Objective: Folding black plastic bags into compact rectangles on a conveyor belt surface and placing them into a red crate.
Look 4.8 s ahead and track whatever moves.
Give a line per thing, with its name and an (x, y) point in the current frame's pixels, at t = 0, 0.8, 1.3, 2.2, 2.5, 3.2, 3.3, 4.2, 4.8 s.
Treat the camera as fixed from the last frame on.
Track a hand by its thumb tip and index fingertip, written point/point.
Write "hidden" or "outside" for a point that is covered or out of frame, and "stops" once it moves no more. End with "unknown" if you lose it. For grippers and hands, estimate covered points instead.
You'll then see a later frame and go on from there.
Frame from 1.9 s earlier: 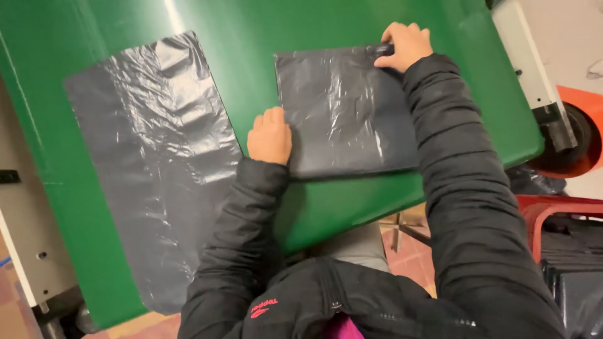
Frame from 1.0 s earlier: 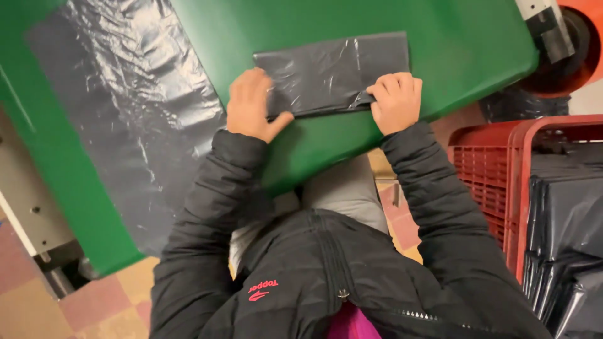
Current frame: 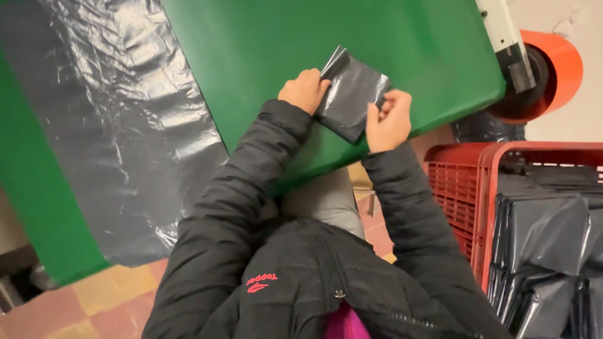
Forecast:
black plastic bag: (352, 94) (339, 92) (317, 96) (317, 96) (317, 96) (317, 96) (317, 96) (317, 96) (341, 90)
black plastic bag: (113, 122) (126, 160) (120, 154) (134, 84) (130, 87) (108, 138) (106, 145) (172, 131) (336, 84)
left hand: (327, 79)/(314, 78) (183, 230)/(168, 209) (93, 247)/(83, 224) (56, 93)/(52, 97) (58, 95)/(32, 82) (42, 169)/(3, 147) (76, 199)/(31, 174) (134, 125)/(121, 125) (309, 63)/(292, 58)
right hand: (372, 104)/(387, 97) (268, 142)/(264, 102) (194, 202)/(168, 197) (135, 12)/outside (141, 25)/(138, 1) (160, 142)/(151, 145) (163, 150)/(155, 152) (188, 149)/(179, 136) (350, 91)/(385, 75)

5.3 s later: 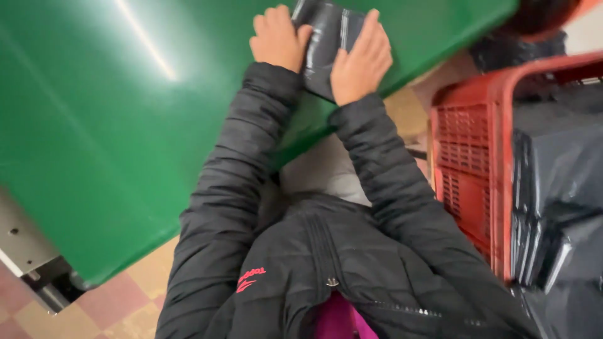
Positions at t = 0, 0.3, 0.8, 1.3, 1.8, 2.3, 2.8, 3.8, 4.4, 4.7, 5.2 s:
black plastic bag: (328, 52) (310, 85) (447, 131) hidden hidden hidden hidden hidden hidden hidden hidden
black plastic bag: (325, 45) (325, 79) (483, 132) (595, 150) (534, 134) stops
black plastic bag: hidden hidden hidden hidden hidden outside (273, 17) (250, 9) outside (246, 33) (250, 51)
left hand: (308, 25)/(284, 13) (307, 79)/(306, 62) (421, 146)/(433, 131) (367, 132)/(359, 126) (339, 141)/(323, 131) (304, 128)/(296, 87) (280, 110)/(282, 100) (185, 9)/(179, 17) (236, 3)/outside (143, 30)/(193, 23) (213, 104)/(189, 76)
right hand: (340, 50)/(375, 14) (325, 87)/(364, 17) (522, 134)/(514, 143) (584, 155)/outside (550, 84)/(586, 63) (337, 109)/(347, 49) (375, 87)/(359, 70) outside outside (271, 21)/(265, 18) (289, 66)/(280, 62)

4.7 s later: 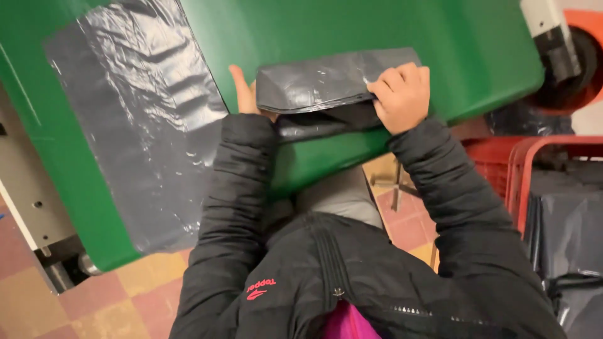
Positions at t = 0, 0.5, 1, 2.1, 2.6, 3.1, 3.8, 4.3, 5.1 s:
black plastic bag: (334, 89) (341, 112) (369, 115) (381, 89) (374, 107) stops
black plastic bag: (139, 122) (139, 122) (139, 122) (139, 122) (159, 162) (158, 166) (182, 84) (180, 86) (169, 137)
left hand: (231, 69)/(277, 68) (294, 154)/(282, 128) (340, 166)/(336, 155) (334, 114)/(326, 95) (184, 230)/(160, 216) (128, 229)/(128, 212) (125, 109)/(134, 106) (131, 123)/(102, 116) (147, 177)/(107, 154)
right hand: (376, 91)/(374, 88) (376, 130)/(371, 127) (339, 167)/(331, 152) (347, 102)/(352, 66) (261, 188)/(235, 181) (225, 198)/(206, 194) (205, 31)/(206, 17) (204, 31)/(202, 4) (230, 134)/(221, 132)

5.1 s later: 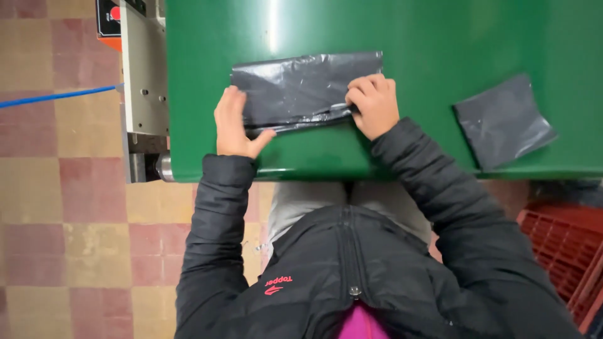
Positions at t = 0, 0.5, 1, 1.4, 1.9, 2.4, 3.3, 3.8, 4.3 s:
black plastic bag: (504, 122) (504, 122) (504, 122) (504, 122) (546, 104) (507, 101) hidden hidden hidden
black plastic bag: (306, 91) (313, 107) (335, 100) (392, 104) (565, 95) (534, 99) outside outside hidden
left hand: (271, 126)/(243, 93) (280, 155)/(277, 155) (304, 93)/(295, 97) (367, 94)/(358, 83) (556, 65)/(538, 54) (527, 85)/(535, 65) outside (568, 203)/(584, 196) (519, 187)/(552, 155)
right hand: (355, 106)/(351, 101) (319, 160)/(301, 140) (357, 117)/(346, 105) (401, 122)/(412, 106) (589, 107)/outside (562, 110)/outside unknown

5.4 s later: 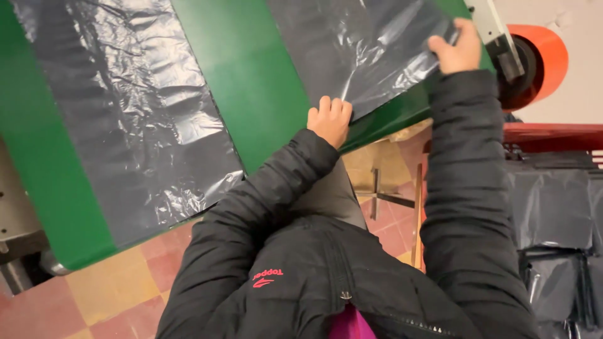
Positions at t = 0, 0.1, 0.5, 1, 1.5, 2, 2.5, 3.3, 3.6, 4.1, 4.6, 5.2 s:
black plastic bag: (363, 47) (366, 52) (310, 94) (308, 69) (300, 62) (314, 92) (326, 102) (370, 93) (370, 87) (359, 92) (334, 99) (334, 99)
black plastic bag: (132, 113) (132, 113) (132, 113) (132, 113) (132, 113) (132, 113) (132, 113) (132, 113) (132, 113) (168, 129) (148, 118) (190, 99)
left hand: (350, 129)/(339, 107) (332, 131)/(330, 128) (258, 103)/(256, 101) (242, 47)/(233, 50) (293, 66)/(283, 45) (219, 71)/(255, 71) (286, 144)/(284, 141) (351, 79)/(336, 77) (340, 75)/(329, 65) (215, 216)/(192, 191) (133, 217)/(124, 206) (68, 100)/(70, 92)
right hand: (432, 44)/(446, 27) (440, 59)/(453, 38) (400, 94)/(391, 74) (348, 10)/outside (330, 7)/outside (361, 110)/(356, 105) (348, 140)/(340, 123) (388, 112)/(388, 106) (346, 95)/(351, 75) (292, 148)/(286, 108) (193, 191)/(171, 183) (187, 57)/(190, 51)

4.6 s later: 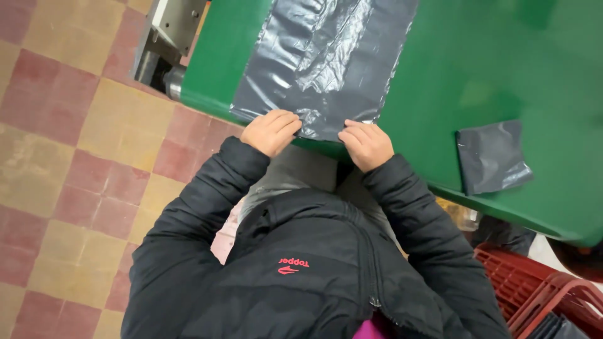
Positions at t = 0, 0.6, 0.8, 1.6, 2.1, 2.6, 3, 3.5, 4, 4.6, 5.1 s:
black plastic bag: (493, 157) (493, 157) (493, 157) (493, 157) (493, 157) (493, 157) (493, 157) (498, 168) (482, 161) (503, 314) hidden
black plastic bag: (325, 61) (354, 62) (349, 53) (356, 41) (355, 79) (374, 104) (382, 106) (525, 157) (513, 165) outside outside
left hand: (288, 132)/(295, 119) (303, 5)/outside (306, 5)/(299, 3) (350, 49)/(359, 36) (296, 66)/(290, 39) (334, 137)/(336, 137) (365, 86)/(349, 79) (504, 131)/(501, 120) (515, 147)/(513, 129) outside outside
right hand: (344, 146)/(342, 127) (430, 38)/(437, 35) (420, 6)/(426, 4) (407, 11)/(408, 2) (385, 113)/(385, 106) (337, 153)/(335, 133) (389, 133)/(386, 117) (518, 174)/(560, 178) (527, 184)/(583, 183) outside outside

